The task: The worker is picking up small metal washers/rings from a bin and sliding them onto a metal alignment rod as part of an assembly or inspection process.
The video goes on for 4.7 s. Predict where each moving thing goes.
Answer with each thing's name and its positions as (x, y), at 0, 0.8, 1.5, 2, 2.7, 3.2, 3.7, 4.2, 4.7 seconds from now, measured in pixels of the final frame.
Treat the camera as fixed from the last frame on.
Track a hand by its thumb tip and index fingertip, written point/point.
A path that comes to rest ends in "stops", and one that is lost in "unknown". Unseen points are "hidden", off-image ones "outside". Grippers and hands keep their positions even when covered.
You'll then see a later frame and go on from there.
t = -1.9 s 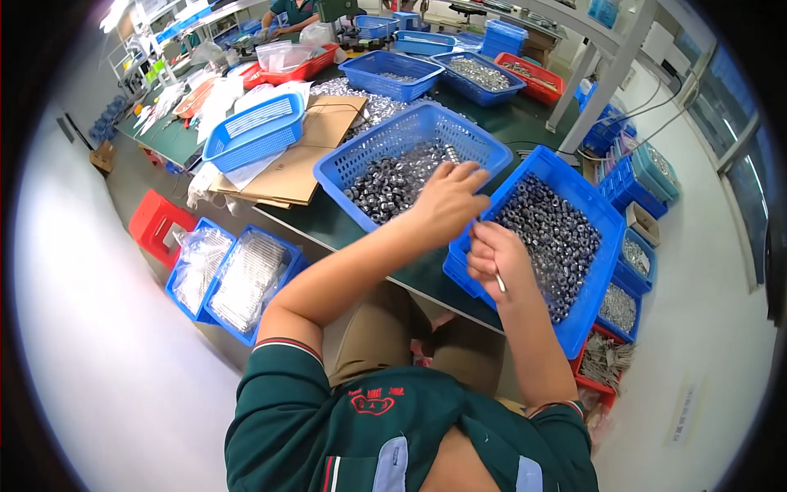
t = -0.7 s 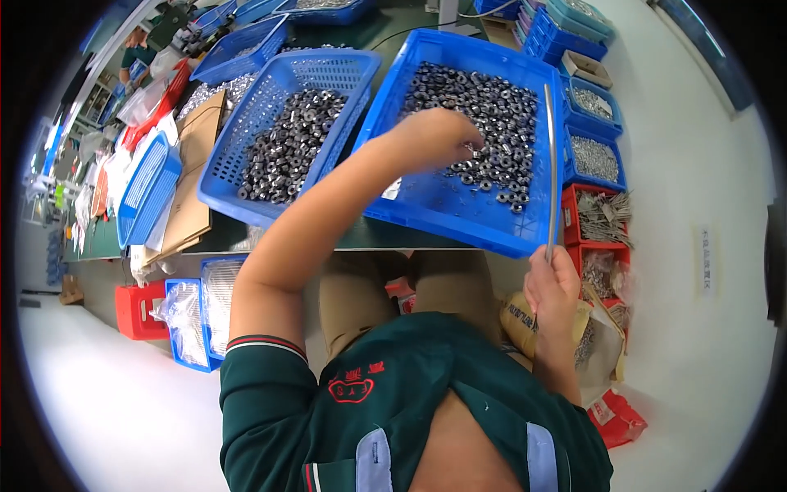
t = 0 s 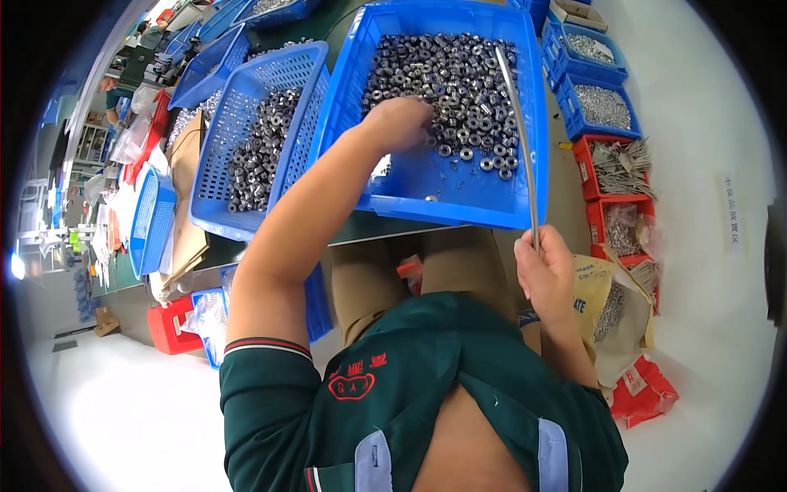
long metal rod: (528, 162) (525, 156) (533, 148) (535, 151) (536, 145) (481, 73) (516, 61) (447, 161) (446, 168)
small metal ring: hidden hidden hidden hidden hidden (421, 98) (380, 66) (387, 56) (383, 75)
left hand: (423, 133)/(424, 122) (415, 79)/(416, 75) (438, 83)/(439, 81) (429, 86)/(432, 82) (422, 95)/(430, 81) (412, 96)/(422, 91) (364, 60)/(379, 62) (368, 54)/(386, 57) (366, 73)/(374, 62)
right hand: (519, 242)/(523, 250) (534, 218)/(540, 233) (548, 216)/(557, 238) (545, 217)/(553, 239) (549, 217)/(546, 229) (513, 143)/(511, 148) (529, 133)/(526, 150) (478, 244)/(480, 254) (485, 247)/(486, 260)

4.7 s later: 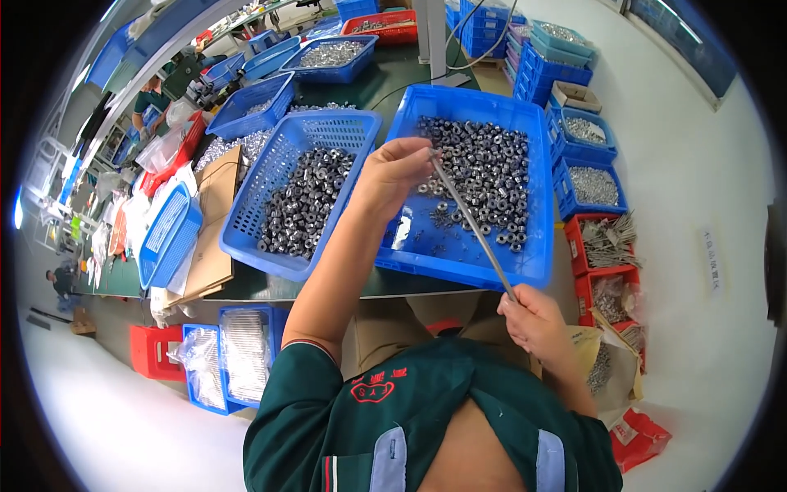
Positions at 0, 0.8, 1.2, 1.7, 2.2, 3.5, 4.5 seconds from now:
long metal rod: (480, 237) (517, 222) (519, 227) (517, 230) (520, 227) (491, 234) (496, 220)
small metal ring: (434, 155) (526, 246) (530, 254) (527, 256) (529, 253) (509, 269) (504, 241)
small metal ring: hidden hidden hidden hidden hidden (448, 152) (498, 220)
left hand: (422, 150)/(428, 142) (444, 154)/(445, 147) (452, 182)/(462, 175) (434, 218)/(442, 203) (446, 191)/(448, 175) (438, 164)/(453, 144) (490, 214)/(499, 177)
right hand: (507, 301)/(506, 313) (531, 286)/(527, 293) (535, 291)/(531, 301) (532, 293)/(530, 302) (530, 292)/(529, 299) (519, 305)/(513, 318) (511, 280)/(506, 290)

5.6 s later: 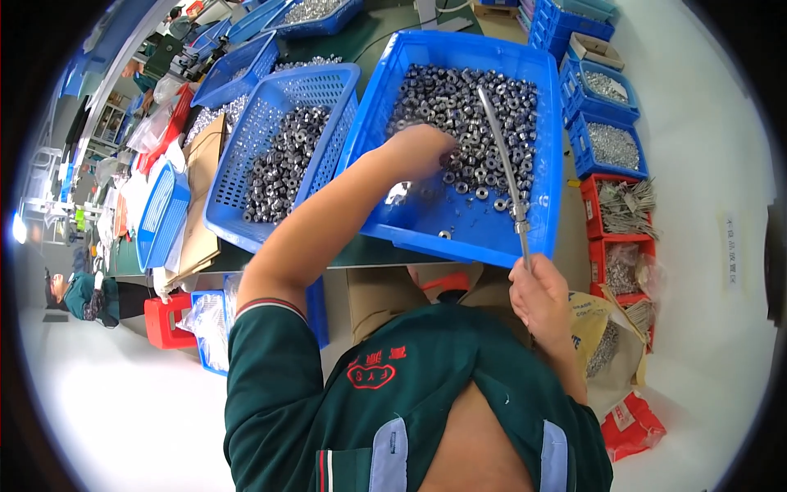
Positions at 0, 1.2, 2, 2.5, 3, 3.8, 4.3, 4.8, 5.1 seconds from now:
long metal rod: (513, 189) (500, 187) (521, 193) (519, 190) (489, 190) (491, 191) (484, 185) (498, 197) (504, 200)
small metal ring: (521, 228) (512, 221) (529, 227) (528, 224) (506, 231) (503, 223) (496, 223) (508, 236) (511, 234)
small metal ring: (519, 215) (509, 209) (526, 215) (526, 213) (503, 220) (499, 212) (492, 212) (506, 224) (510, 222)
small metal ring: hidden (487, 156) (525, 206) (525, 204) (498, 211) (496, 202) (490, 202) (503, 215) (507, 213)
small metal ring: hidden hidden hidden hidden (443, 94) (449, 94) (456, 114) (489, 156) (503, 190)
left hand: (436, 160)/(445, 155) (486, 154)/(496, 158) (426, 163)/(428, 152) (437, 164)/(437, 152) (430, 90)/(444, 98) (440, 96)/(453, 97) (453, 122)/(472, 124) (486, 156)/(499, 164) (493, 184)/(503, 185)
right hand: (520, 272)/(515, 276) (514, 266)/(508, 275) (525, 269)/(525, 281) (526, 264)/(525, 277) (508, 277)/(508, 282) (503, 265)/(499, 277) (499, 265)/(492, 276) (507, 258)/(501, 273) (508, 258)/(504, 271)

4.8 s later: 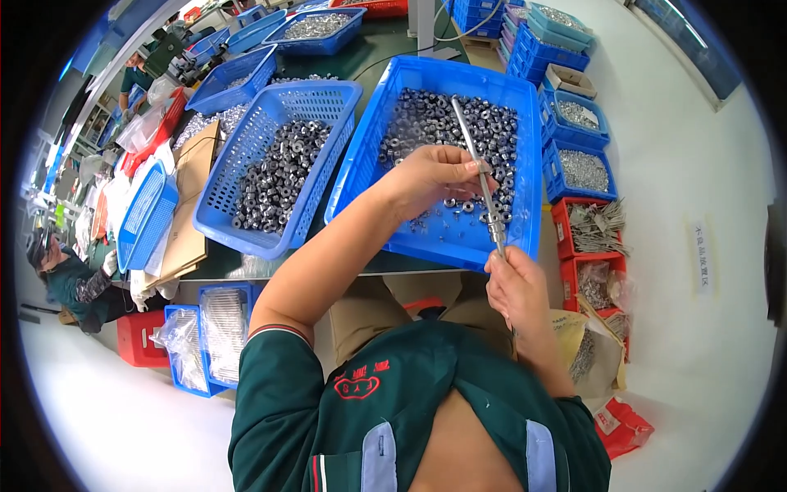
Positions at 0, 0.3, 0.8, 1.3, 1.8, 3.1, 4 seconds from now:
long metal rod: (488, 202) (493, 205) (496, 214) (503, 214) (504, 215) hidden (494, 218)
small metal ring: (481, 166) (491, 198) (493, 208) (502, 211) (502, 210) hidden (494, 217)
small metal ring: hidden hidden hidden hidden hidden (476, 198) (490, 207)
left hand: (479, 165)/(489, 174) (484, 191)/(490, 194) (410, 162)/(411, 156) (407, 190)/(406, 186) (420, 155)/(420, 152) (472, 193)/(481, 177) (401, 197)/(403, 188)
right hand: (497, 256)/(492, 271) (498, 257)/(494, 270) (510, 270)/(501, 244) (512, 275)/(500, 264) (510, 274)/(498, 266) unknown

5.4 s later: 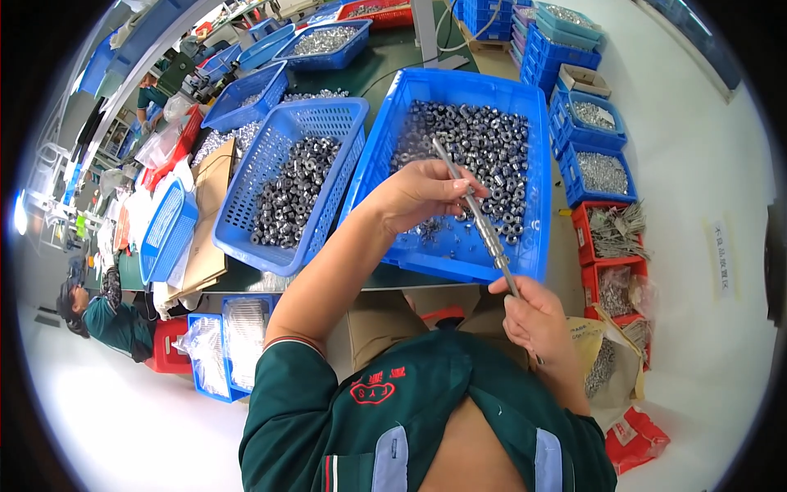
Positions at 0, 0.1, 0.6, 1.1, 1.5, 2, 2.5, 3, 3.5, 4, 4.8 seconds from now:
long metal rod: (487, 231) (486, 231) (506, 233) (506, 235) (506, 236) (495, 238) (487, 243) (486, 233) (484, 228) (499, 232) (498, 231)
small metal ring: (496, 250) (494, 248) (513, 250) (512, 253) (512, 253) (504, 260) (498, 265) (495, 253) (491, 245) (506, 249) (505, 250)
small metal ring: (492, 241) (490, 240) (510, 241) (510, 243) (509, 244) (501, 252) (494, 256) (491, 244) (488, 236) (503, 241) (501, 242)
small metal ring: (487, 232) (486, 231) (506, 233) (506, 235) (506, 236) (497, 243) (490, 249) (487, 236) (484, 227) (499, 232) (499, 234)
small metal ring: (482, 223) (481, 222) (502, 223) (503, 226) (502, 227) (493, 236) (486, 240) (482, 226) (479, 218) (496, 224) (495, 226)
small metal ring: (465, 188) (472, 201) (499, 214) (498, 218) (499, 219) (488, 227) (481, 232) (479, 218) (476, 209) (494, 216) (491, 217)
small metal ring: hidden hidden hidden hidden hidden (438, 147) (437, 150) (453, 165) (471, 198) (490, 207) (488, 209)
left hand: (464, 182)/(475, 182) (473, 192)/(483, 192) (441, 193)/(443, 185) (423, 217)/(434, 213) (440, 194)/(448, 175) (424, 140)/(439, 144) (429, 149)/(440, 152) (446, 164)/(461, 161) (461, 193)/(480, 187) (419, 169)/(420, 161) (419, 137)/(435, 129)

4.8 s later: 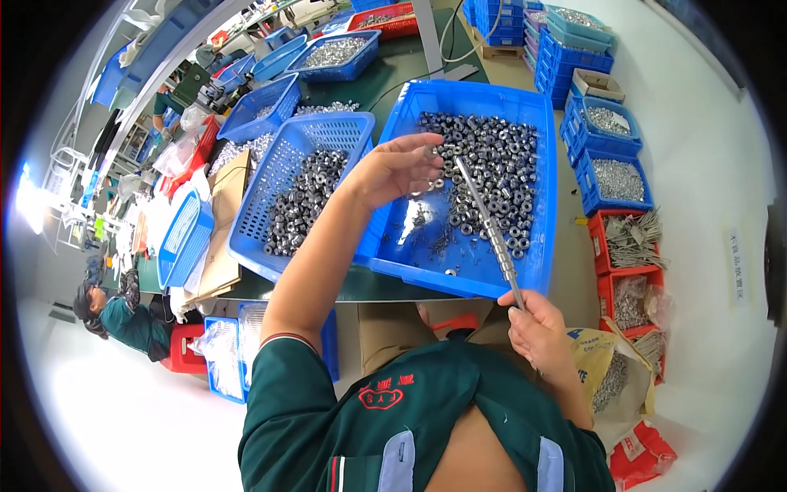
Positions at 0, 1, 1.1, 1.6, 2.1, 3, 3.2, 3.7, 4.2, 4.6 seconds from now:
long metal rod: (499, 245) (487, 252) (487, 250) (487, 239) (527, 243) (509, 249) (495, 253) (487, 247) (501, 244) (506, 247)
small metal ring: (509, 274) (500, 285) (498, 280) (497, 267) (534, 271) (519, 280) (508, 285) (500, 279) (511, 272) (516, 275)
small metal ring: (507, 264) (497, 275) (494, 270) (494, 256) (531, 262) (516, 270) (503, 275) (497, 269) (507, 262) (513, 266)
small metal ring: (503, 256) (493, 266) (491, 261) (490, 247) (529, 253) (513, 261) (500, 266) (493, 261) (504, 253) (509, 256)
small metal ring: (500, 248) (489, 257) (488, 253) (487, 239) (527, 244) (510, 253) (496, 257) (489, 252) (501, 245) (506, 248)
small metal ring: (497, 240) (485, 250) (484, 244) (483, 229) (524, 235) (507, 244) (493, 249) (486, 243) (498, 236) (504, 240)
small metal ring: (493, 231) (482, 241) (480, 236) (479, 221) (521, 225) (504, 235) (489, 241) (482, 235) (494, 228) (500, 231)
small metal ring: (489, 223) (477, 232) (477, 227) (476, 212) (519, 215) (501, 227) (484, 232) (478, 226) (492, 220) (497, 222)
small metal ring: (432, 151) (443, 159) (455, 181) (472, 203) (515, 206) (498, 218) (479, 223) (474, 217) (488, 211) (494, 213)
small metal ring: hidden hidden hidden hidden hidden (435, 160) (439, 159) (454, 177) (484, 203) (490, 205)
left hand: (421, 152)/(438, 142) (437, 162)/(448, 155) (447, 174)/(458, 168) (463, 207)/(481, 192) (453, 217)/(460, 210) (431, 150)/(445, 163) (434, 153)/(450, 154) (454, 172)/(464, 180) (436, 154)/(438, 152) (429, 180)/(431, 175)
right hand: (515, 311)/(503, 305) (505, 320)/(495, 312) (501, 318)/(490, 308) (501, 305)/(489, 296) (532, 309)/(522, 297) (520, 318)/(511, 306) (512, 323)/(502, 311) (502, 319)/(493, 308) (510, 312)/(501, 300) (516, 313)/(508, 302)

